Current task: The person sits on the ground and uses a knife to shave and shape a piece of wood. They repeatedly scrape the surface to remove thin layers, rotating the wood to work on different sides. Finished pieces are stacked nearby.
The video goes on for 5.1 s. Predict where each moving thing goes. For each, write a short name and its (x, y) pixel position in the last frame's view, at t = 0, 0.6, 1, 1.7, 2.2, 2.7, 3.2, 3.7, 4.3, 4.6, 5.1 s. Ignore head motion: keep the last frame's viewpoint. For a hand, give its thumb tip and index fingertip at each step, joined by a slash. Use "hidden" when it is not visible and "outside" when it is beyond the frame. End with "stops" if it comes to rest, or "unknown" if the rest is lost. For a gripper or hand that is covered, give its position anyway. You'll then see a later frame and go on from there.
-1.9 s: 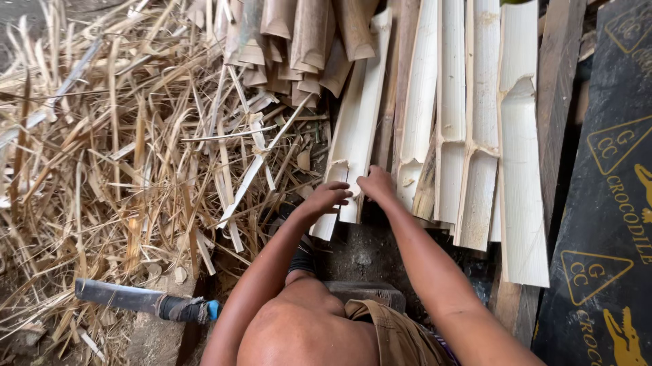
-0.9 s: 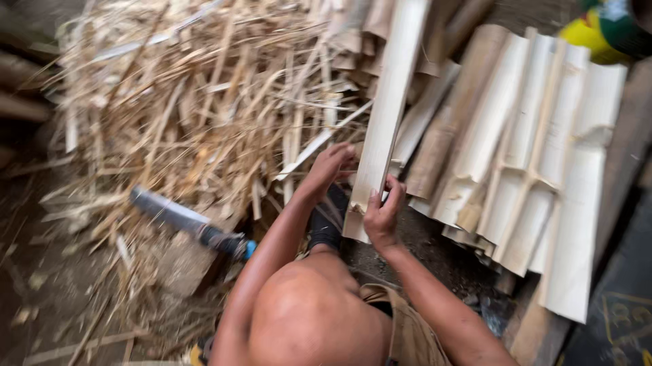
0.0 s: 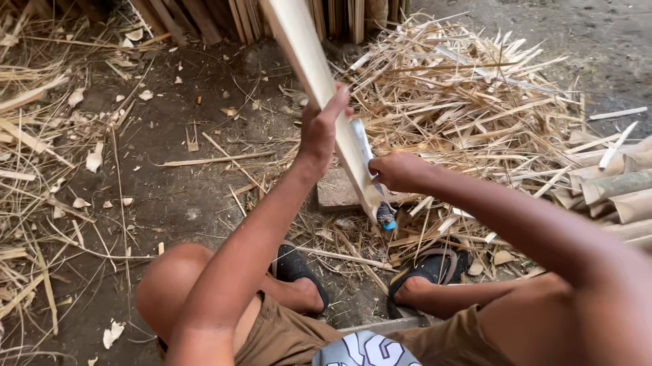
split bamboo slat: (328, 102) (292, 104) (298, 100) (302, 112) (288, 110) (269, 146) (296, 175) (281, 168) (266, 169) (262, 153) (248, 144)
machete with black and blue handle: (369, 168) (365, 167) (358, 178) (361, 154) (365, 172) (365, 182) (338, 177) (338, 191) (334, 191) (352, 167) (353, 191)
left hand: (343, 94)/(346, 94) (311, 102)/(275, 65) (307, 83)/(285, 46) (309, 92)/(269, 52) (296, 102)/(253, 77) (281, 145)/(225, 100) (277, 185)/(232, 138) (284, 184)/(242, 159) (261, 163)/(201, 125) (249, 147)/(160, 107) (235, 144)/(161, 102)
right hand: (376, 184)/(378, 177) (364, 208)/(372, 194) (358, 213)/(365, 211) (361, 214)/(367, 208) (368, 220)/(374, 216) (371, 224)/(377, 213) (354, 244)/(359, 227) (350, 232)/(355, 219) (353, 239)/(354, 220) (363, 214)/(365, 200) (354, 212)/(354, 199)

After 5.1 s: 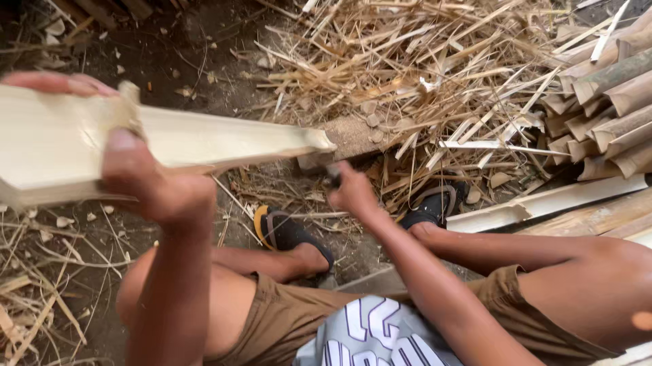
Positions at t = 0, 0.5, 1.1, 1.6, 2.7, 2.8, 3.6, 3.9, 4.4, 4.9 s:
split bamboo slat: (163, 140) (156, 121) (149, 115) (145, 129) (227, 197) (229, 204) (234, 202) (216, 190) (192, 178) (182, 170)
machete with black and blue handle: (328, 165) (335, 162) (329, 141) (329, 150) (288, 151) (286, 156) (294, 158) (301, 150) (305, 154) (313, 147)
left hand: (141, 144)/(29, 112) (133, 131)/(141, 125) (111, 125)/(122, 118) (123, 123)/(16, 93) (210, 231)/(165, 188) (208, 229)/(162, 187) (252, 253)/(195, 206) (196, 213)/(122, 174) (160, 189)/(82, 139) (147, 176)/(81, 133)
right hand: (332, 187)/(330, 173) (337, 184)/(339, 163) (342, 182)/(342, 173) (344, 192)/(346, 187) (312, 220)/(322, 212) (315, 227)/(323, 215) (323, 219)/(326, 204) (326, 205)/(329, 193) (323, 202)/(325, 188) (324, 198)/(325, 187)

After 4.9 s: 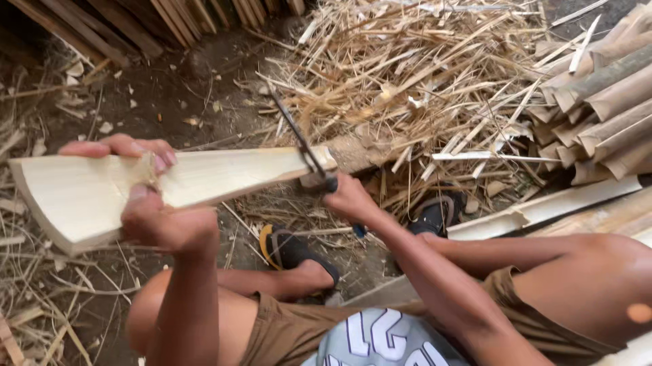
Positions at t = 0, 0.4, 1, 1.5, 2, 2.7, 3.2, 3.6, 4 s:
split bamboo slat: (183, 180) (175, 172) (172, 146) (201, 131) (201, 116) (203, 122) (179, 131) (152, 123) (171, 134)
machete with black and blue handle: (311, 155) (322, 163) (259, 148) (333, 155) (331, 165) (327, 162) (349, 169) (353, 170) (311, 173)
left hand: (152, 187)/(91, 150) (122, 148)/(84, 123) (140, 145)/(105, 109) (175, 102)/(114, 71) (166, 70)/(101, 58) (181, 95)/(137, 65) (147, 97)/(83, 59) (84, 121)/(100, 81) (138, 124)/(148, 107)
right hand: (324, 203)/(325, 193) (334, 188)/(338, 177) (304, 205)/(305, 189) (340, 185)/(347, 178) (339, 189)/(343, 181) (338, 192)/(340, 180) (354, 193)/(360, 192) (357, 202)/(366, 199) (340, 212)/(344, 203)

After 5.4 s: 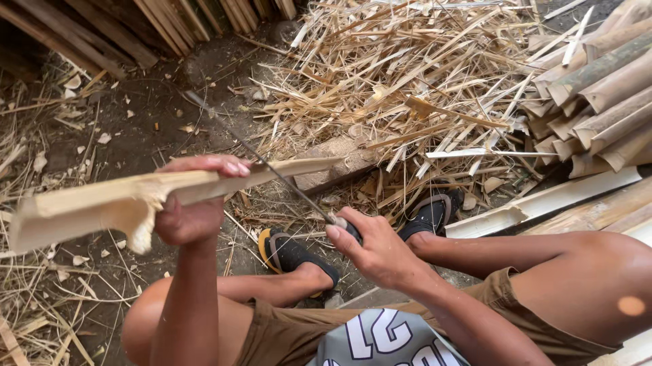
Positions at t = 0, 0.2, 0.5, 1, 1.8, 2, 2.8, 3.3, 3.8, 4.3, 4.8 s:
split bamboo slat: (194, 188) (194, 189) (179, 176) (175, 173) (185, 178) (174, 180) (173, 159) (193, 129) (179, 118) (203, 123) (180, 104)
machete with black and blue handle: (288, 185) (295, 190) (329, 183) (341, 177) (338, 181) (344, 179) (331, 177) (306, 177) (334, 181) (299, 165) (342, 172)
left hand: (176, 198)/(220, 164) (173, 197)/(217, 164) (146, 181)/(197, 158) (129, 175)/(187, 152) (152, 180)/(199, 153) (133, 175)/(187, 149) (127, 149)/(155, 130) (244, 136)/(185, 103) (218, 131)/(173, 102) (257, 132)/(164, 116) (218, 101)/(124, 95)
right hand: (328, 224)/(340, 229) (336, 224)/(344, 231) (337, 202)/(352, 214) (355, 191)/(365, 208) (343, 191)/(349, 204) (350, 189)/(357, 203) (342, 191)/(345, 194) (334, 216)/(341, 221) (348, 202)/(352, 212) (325, 207)/(331, 217) (343, 185)/(348, 199)

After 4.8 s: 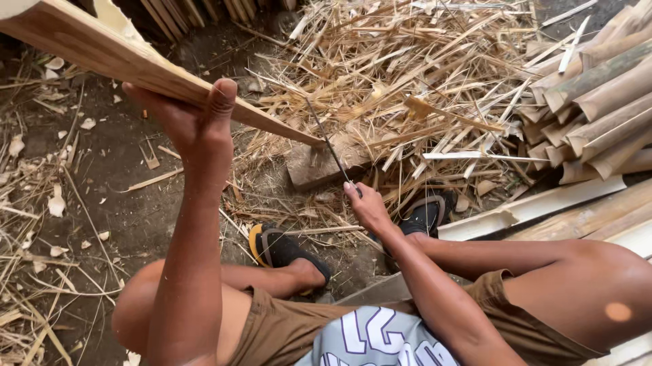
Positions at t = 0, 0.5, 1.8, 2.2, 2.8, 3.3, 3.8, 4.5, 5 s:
split bamboo slat: (178, 86) (162, 55) (200, 82) (218, 81) (230, 84) (246, 83) (206, 100) (200, 126) (201, 134)
machete with black and blue handle: (339, 165) (346, 168) (393, 162) (387, 164) (390, 166) (380, 174) (340, 157) (356, 92) (332, 123)
left hand: (221, 85)/(117, 73) (190, 47)/(93, 30) (241, 80)/(250, 77) (259, 79)/(258, 76) (261, 78)/(262, 73) (270, 78)/(273, 77) (249, 92)/(252, 90) (243, 114)/(250, 110) (253, 117)/(256, 110)
right hand: (340, 177)/(344, 192) (353, 184)/(357, 194) (384, 183)/(388, 193) (378, 181)/(382, 193) (378, 186)/(386, 192) (369, 195)/(378, 193) (339, 188)/(348, 179) (348, 143)/(357, 135) (334, 164)/(342, 161)

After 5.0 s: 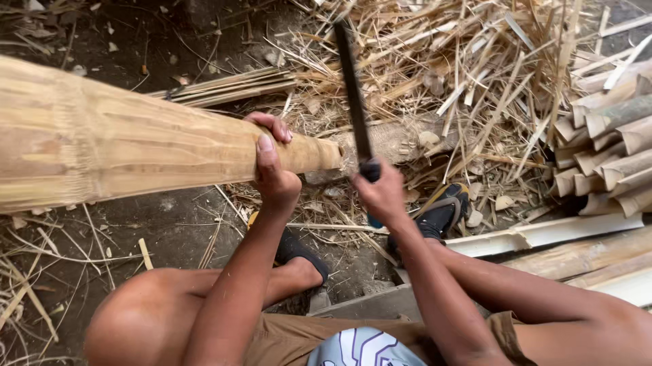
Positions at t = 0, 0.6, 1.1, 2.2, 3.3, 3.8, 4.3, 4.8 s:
split bamboo slat: (204, 148) (207, 162) (207, 154) (206, 154) (252, 189) (251, 190) (108, 107) (187, 188)
machete with black and blue handle: (360, 127) (363, 125) (352, 151) (361, 170) (361, 177) (362, 183) (405, 171) (337, 184)
left hand: (270, 133)/(275, 121) (271, 144)/(273, 127) (269, 144)/(266, 128) (278, 138)/(278, 126) (261, 191)/(244, 201) (299, 179)/(294, 158) (127, 96)/(82, 56) (226, 178)/(160, 121)
right hand: (354, 176)/(363, 173) (358, 178)/(366, 173) (348, 187)/(352, 185) (358, 195)/(363, 195) (355, 214)/(357, 217) (355, 215)/(361, 220) (384, 197)/(391, 198) (352, 231)/(361, 218)

